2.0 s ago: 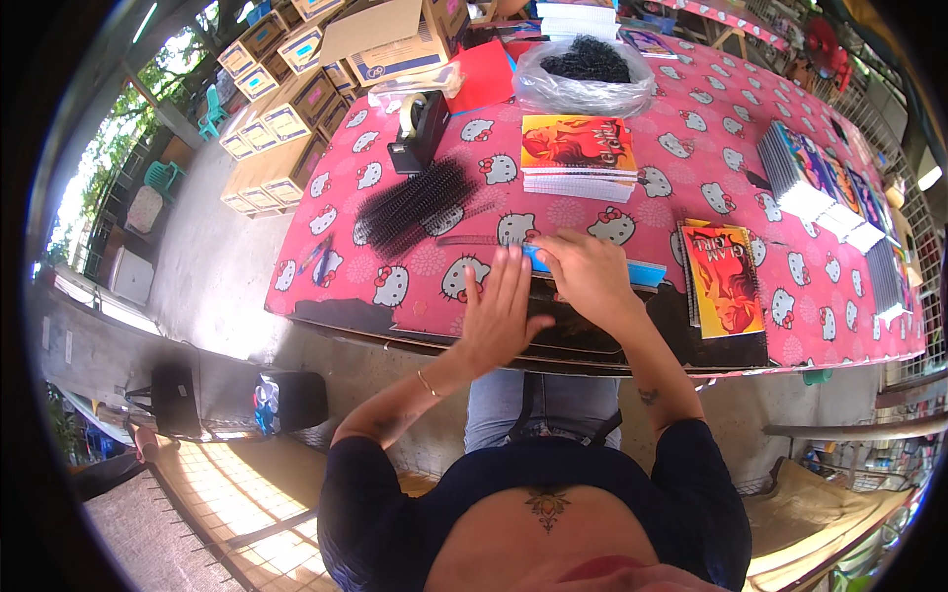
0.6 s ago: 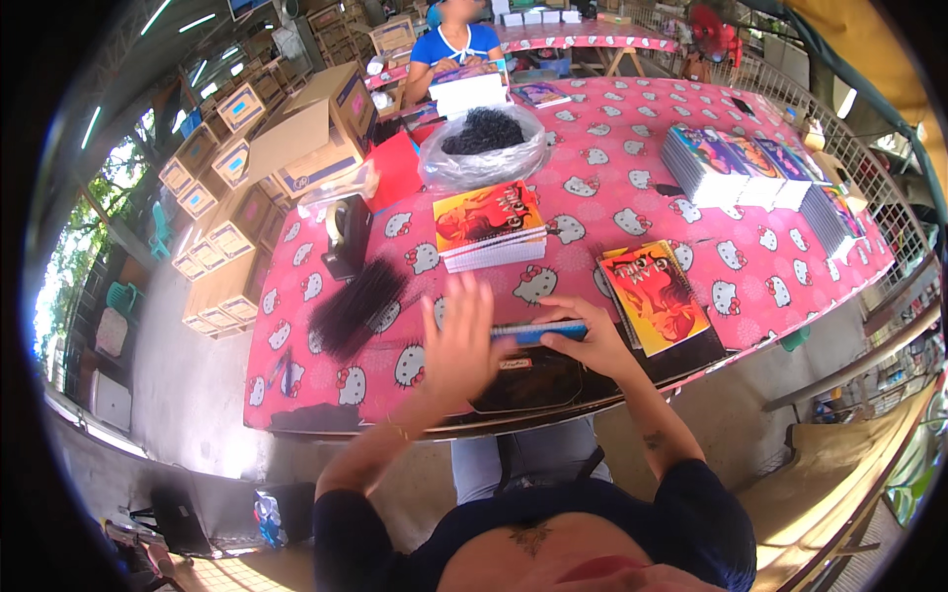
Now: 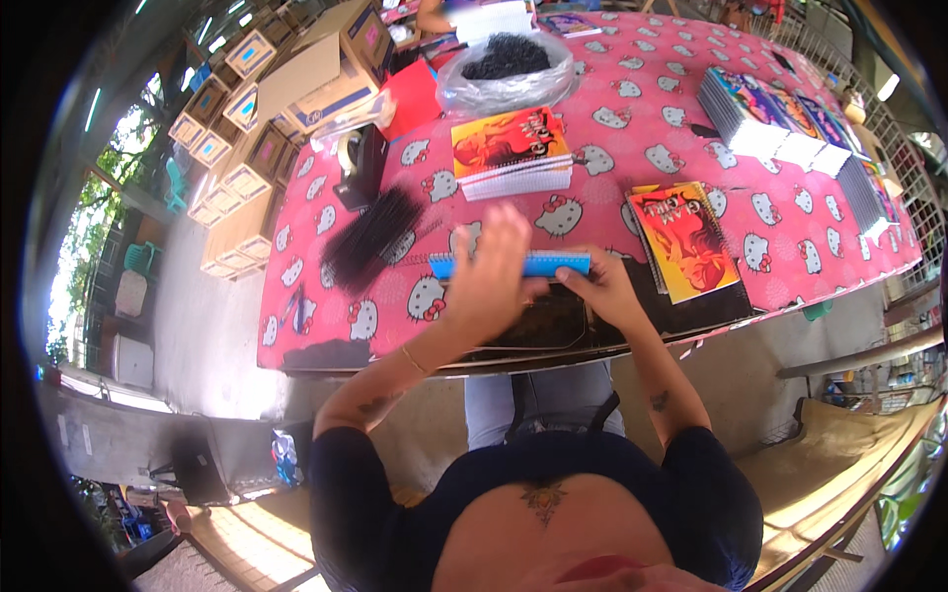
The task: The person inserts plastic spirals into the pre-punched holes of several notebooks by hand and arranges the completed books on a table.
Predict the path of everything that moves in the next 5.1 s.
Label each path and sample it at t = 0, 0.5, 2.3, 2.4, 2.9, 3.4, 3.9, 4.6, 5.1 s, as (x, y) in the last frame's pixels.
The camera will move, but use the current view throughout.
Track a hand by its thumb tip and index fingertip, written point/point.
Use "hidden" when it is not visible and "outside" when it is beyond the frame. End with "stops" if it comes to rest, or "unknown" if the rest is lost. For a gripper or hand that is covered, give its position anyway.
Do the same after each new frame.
orange and blue Glam Girl notebook: (511, 266) (497, 269) (679, 236) stops
orange and blue Glam Girl notebook: (510, 142) (510, 142) (509, 136) (550, 173) (530, 267) stops
black plastic spiral coil: (496, 255) (497, 259) (721, 234) stops
black plastic spiral coil: hidden hidden hidden hidden hidden (416, 239) (427, 257) (426, 251) (421, 260)
left hand: (539, 290)/(513, 229) (563, 292)/(537, 226) (482, 159)/(492, 146) (492, 157)/(502, 138) (494, 266)/(510, 240) (418, 239)/(412, 226) (440, 262)/(437, 249) (452, 273)/(444, 257) (506, 295)/(459, 246)
right hand: (558, 275)/(554, 260) (552, 279)/(547, 268) (655, 276)/(682, 214) (614, 257)/(644, 203) (559, 295)/(571, 246) (576, 270)/(590, 227) (473, 263)/(474, 253) (475, 265)/(473, 255) (497, 259)/(488, 249)

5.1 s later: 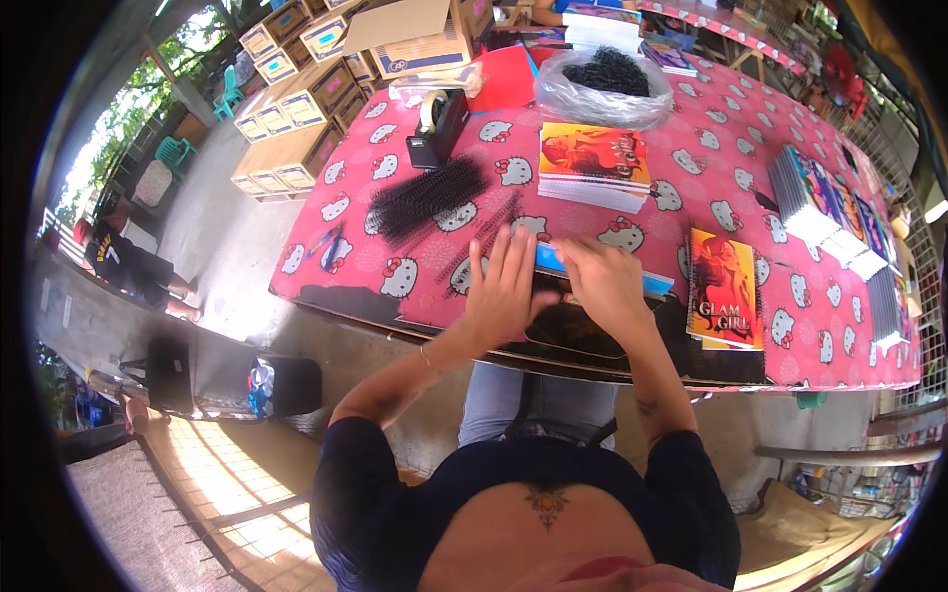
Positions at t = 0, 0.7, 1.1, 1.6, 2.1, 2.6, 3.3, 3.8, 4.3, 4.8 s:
orange and blue Glam Girl notebook: (597, 271) (601, 282) (589, 284) (591, 279) (559, 270) (551, 266) (556, 267) (675, 245) (722, 290) (730, 293)
orange and blue Glam Girl notebook: (594, 152) (594, 152) (594, 152) (594, 152) (594, 152) (594, 152) (594, 152) (594, 152) (597, 150) (616, 254)
black plastic spiral coil: (486, 237) (533, 251) (562, 263) (576, 265) (559, 256) (561, 256) (565, 259) (723, 218) (758, 295) (762, 298)
left hand: (557, 295)/(528, 234) (549, 286)/(537, 221) (563, 307)/(564, 248) (581, 328)/(595, 274) (586, 308)/(595, 244) (597, 315)/(609, 248) (613, 284)/(613, 269) (640, 273)/(651, 244) (575, 181)/(579, 172) (604, 228)/(607, 219)
right hand: (564, 259)/(558, 246) (584, 276)/(579, 259) (586, 281)/(585, 253) (624, 297)/(644, 251) (605, 291)/(607, 272) (599, 291)/(597, 282) (634, 279)/(629, 269) (641, 354)/(706, 276) (732, 278)/(763, 254) (621, 282)/(623, 265)

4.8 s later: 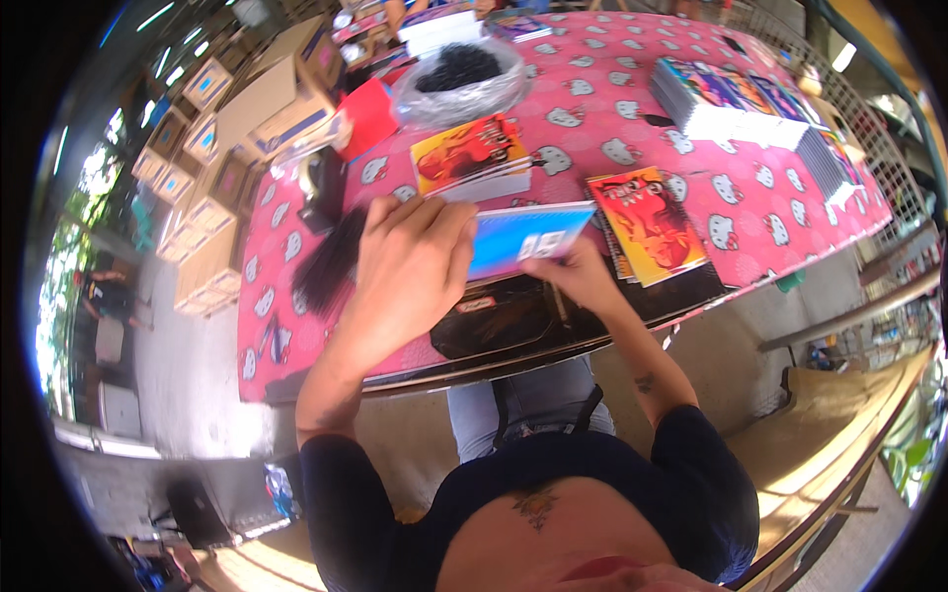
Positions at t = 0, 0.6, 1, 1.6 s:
orange and blue Glam Girl notebook: (504, 243) (482, 271) (495, 265) (499, 265)
black plastic spiral coil: hidden hidden (380, 230) (397, 300)
left hand: (466, 228)/(467, 218) (396, 266)/(396, 260) (385, 235)/(377, 217) (410, 291)/(405, 280)
right hand: (528, 263)/(525, 247) (518, 277)/(527, 246) (522, 269)/(536, 216) (443, 277)/(441, 266)

